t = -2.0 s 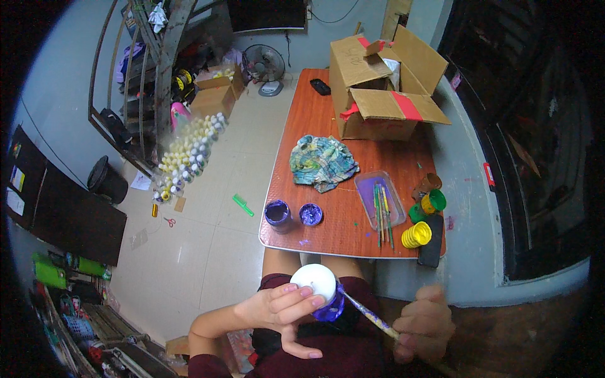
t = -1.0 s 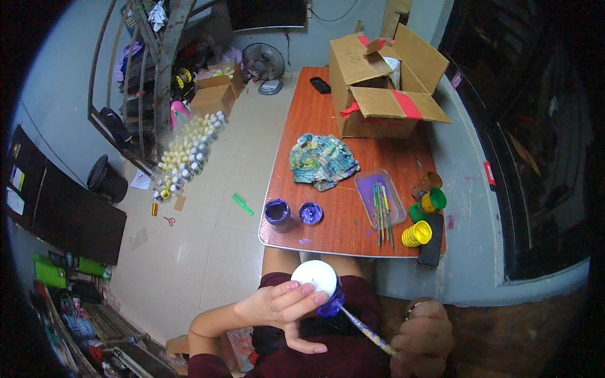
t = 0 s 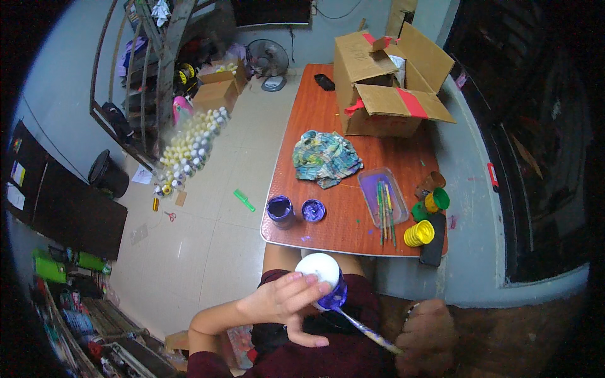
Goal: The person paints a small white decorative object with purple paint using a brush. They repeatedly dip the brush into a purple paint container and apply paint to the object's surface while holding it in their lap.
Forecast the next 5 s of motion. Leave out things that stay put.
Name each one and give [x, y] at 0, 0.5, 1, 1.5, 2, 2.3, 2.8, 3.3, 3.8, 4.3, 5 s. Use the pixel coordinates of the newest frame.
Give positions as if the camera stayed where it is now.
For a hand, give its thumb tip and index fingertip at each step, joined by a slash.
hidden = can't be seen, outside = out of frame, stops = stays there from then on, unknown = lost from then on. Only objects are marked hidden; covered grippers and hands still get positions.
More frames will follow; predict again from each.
white sculpted candle with purple paint: [321, 279] [323, 292] [316, 293] [316, 291] [316, 290] [313, 287] [310, 284] [307, 284] [307, 287] stops
long wooden paintbrush with purple stains: [391, 348] [409, 309] [378, 330] [366, 332] [364, 331] [362, 330] [378, 327] [394, 329] [384, 337] [378, 336] [417, 307]
left hand: [321, 308]/[328, 337] [331, 329]/[304, 294] [329, 326]/[310, 262] [329, 322]/[313, 256] [329, 320]/[311, 254] unknown
right hand: [394, 368]/[403, 352] [400, 334]/[397, 311] [367, 348]/[374, 331] [354, 345]/[362, 329] [352, 344]/[361, 330] [349, 345]/[360, 331] [363, 344]/[371, 329] [377, 350]/[380, 330] [372, 355]/[378, 337] [364, 356]/[371, 339] [418, 335]/[417, 316]

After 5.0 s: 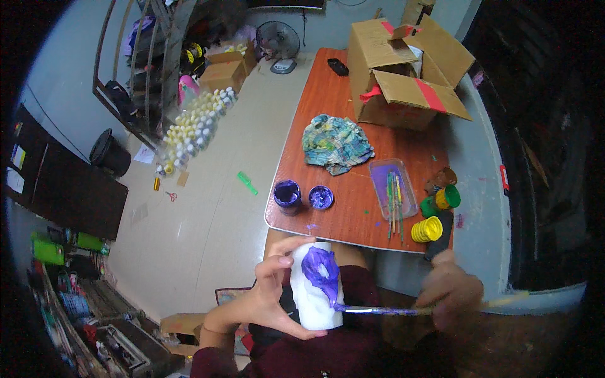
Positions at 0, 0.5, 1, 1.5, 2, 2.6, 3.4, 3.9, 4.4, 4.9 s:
white sculpted candle with purple paint: [317, 286] [320, 306] [319, 305] [318, 302] [313, 299] [309, 289] [316, 296] [316, 295] [317, 294] [313, 291]
long wooden paintbrush with purple stains: [430, 310] [406, 290] [410, 292] [412, 294] [414, 286] [439, 239] [412, 289] [419, 287] [420, 289] [424, 279]
left hand: [322, 330]/[294, 258] [299, 347]/[301, 248] [297, 345]/[304, 245] [290, 337]/[301, 238] [280, 259]/[314, 246] [273, 254]/[313, 244] [265, 304]/[320, 243] [261, 304]/[318, 243] [282, 274]/[324, 249] [275, 282]/[317, 244]
right hand: [429, 339]/[430, 319] [424, 295]/[418, 278] [419, 306]/[418, 285] [415, 305]/[416, 290] [408, 293]/[415, 278] [453, 248]/[447, 240] [401, 294]/[390, 293] [397, 297]/[397, 287] [397, 295]/[400, 284] [412, 287]/[413, 274]

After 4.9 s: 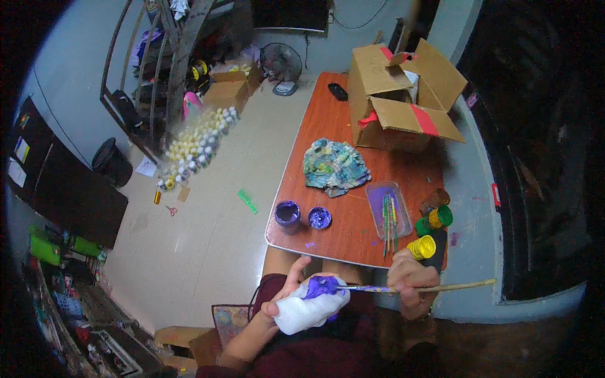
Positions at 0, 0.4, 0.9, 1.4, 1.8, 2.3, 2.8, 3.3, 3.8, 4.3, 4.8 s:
white sculpted candle with purple paint: [311, 303] [310, 301] [316, 292] [316, 287] [318, 287] [320, 291] [320, 293] [320, 293] [320, 296] [318, 296] [312, 296]
long wooden paintbrush with purple stains: [414, 289] [425, 271] [416, 260] [416, 260] [410, 262] [416, 282] [416, 296] [420, 299] [426, 287] [417, 275] [426, 243]
left hand: [276, 293]/[316, 260] [271, 299]/[308, 255] [281, 295]/[309, 255] [285, 290]/[311, 248] [280, 293]/[310, 238] [277, 301]/[315, 229] [278, 303]/[320, 233] [277, 302]/[320, 234] [280, 305]/[321, 238] [280, 307]/[318, 237] [274, 317]/[304, 236]
right hand: [403, 296]/[403, 285] [436, 280]/[428, 266] [413, 266]/[417, 255] [416, 261]/[418, 254] [410, 263]/[414, 255] [408, 288]/[410, 277] [399, 303]/[398, 292] [394, 302]/[399, 292] [407, 295]/[409, 288] [412, 275]/[413, 270] [437, 233]/[433, 235]

